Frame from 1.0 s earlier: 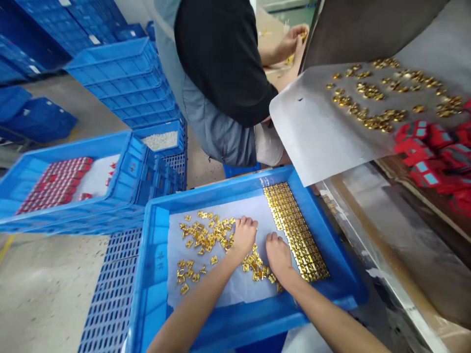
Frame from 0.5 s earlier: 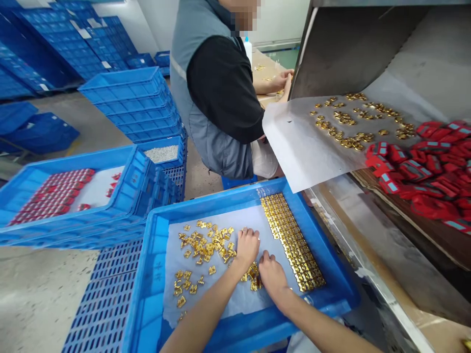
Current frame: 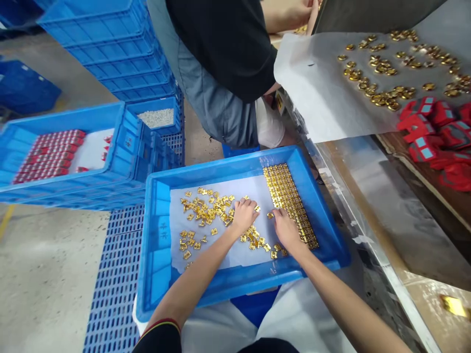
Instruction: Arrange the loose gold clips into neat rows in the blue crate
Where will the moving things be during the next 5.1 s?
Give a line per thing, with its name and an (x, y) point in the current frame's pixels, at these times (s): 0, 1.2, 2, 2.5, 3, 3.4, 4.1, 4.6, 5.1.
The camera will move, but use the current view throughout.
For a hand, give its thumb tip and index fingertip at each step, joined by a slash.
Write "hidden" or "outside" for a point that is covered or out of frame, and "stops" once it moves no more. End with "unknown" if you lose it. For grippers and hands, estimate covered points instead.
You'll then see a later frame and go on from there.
small gold clip: (257, 209) (273, 214) hidden hidden hidden hidden hidden hidden hidden
small gold clip: hidden (247, 197) (247, 197) (247, 197) (246, 197) (254, 203) (260, 213) (269, 221) (281, 221)
left hand: (257, 212)/(255, 208) (269, 214)/(274, 213) (270, 211)/(272, 211) (273, 210)/(275, 212) (248, 200)/(247, 194) (255, 208)/(254, 203) (259, 217)/(260, 212) (264, 221)/(268, 221) (276, 222)/(280, 223)
right hand: (279, 218)/(273, 213) (269, 235)/(273, 220) (272, 233)/(275, 219) (272, 230)/(277, 217) (275, 233)/(274, 229) (259, 220)/(254, 215) (272, 236)/(266, 227) (269, 242)/(272, 228) (276, 242)/(281, 231)

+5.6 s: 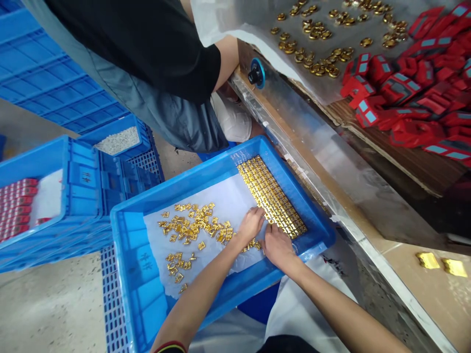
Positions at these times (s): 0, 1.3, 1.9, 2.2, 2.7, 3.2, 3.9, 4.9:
left hand: (261, 218)/(265, 219) (260, 216)/(261, 216) (260, 227)/(260, 227) (207, 237)/(209, 228) outside (185, 267)/(190, 257) (246, 226)/(252, 227) (271, 232)/(272, 231)
right hand: (263, 239)/(267, 225) (264, 240)/(268, 227) (265, 237)/(266, 226) (272, 290)/(260, 288) (273, 310)/(271, 299) (252, 307)/(255, 307) (244, 317)/(238, 309) (245, 315)/(239, 304)

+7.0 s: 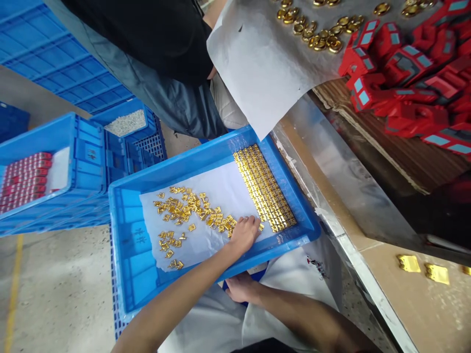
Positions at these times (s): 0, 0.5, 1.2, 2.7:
left hand: (259, 232)/(257, 226) (257, 226)/(258, 227) (246, 235)/(245, 229) (266, 232)/(262, 230)

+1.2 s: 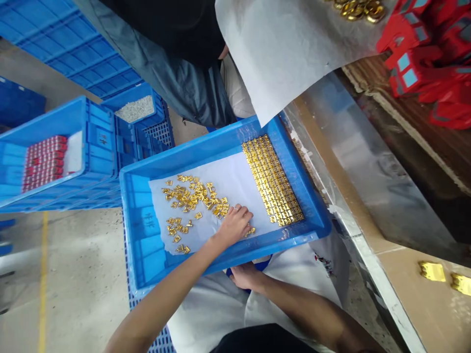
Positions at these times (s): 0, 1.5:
left hand: (251, 227)/(250, 221) (272, 225)/(267, 223)

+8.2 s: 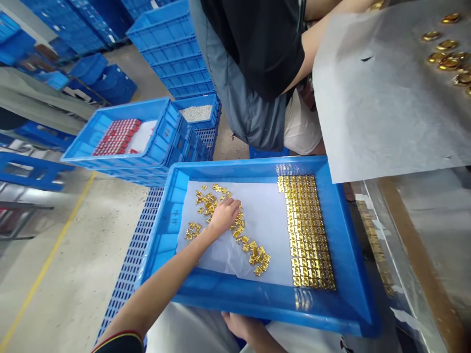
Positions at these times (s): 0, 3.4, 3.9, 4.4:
left hand: (238, 207)/(243, 206) (253, 214)/(257, 213) (266, 220)/(266, 213) (271, 215)/(281, 209)

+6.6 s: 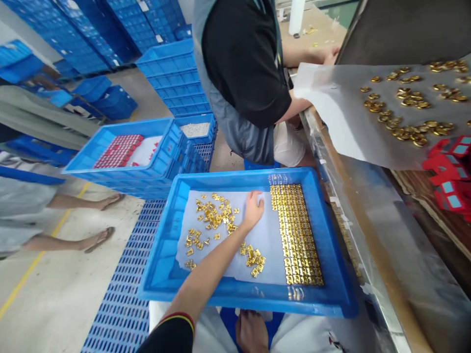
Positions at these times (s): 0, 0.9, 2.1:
left hand: (258, 198)/(259, 192) (272, 216)/(277, 212) (238, 224)/(238, 227)

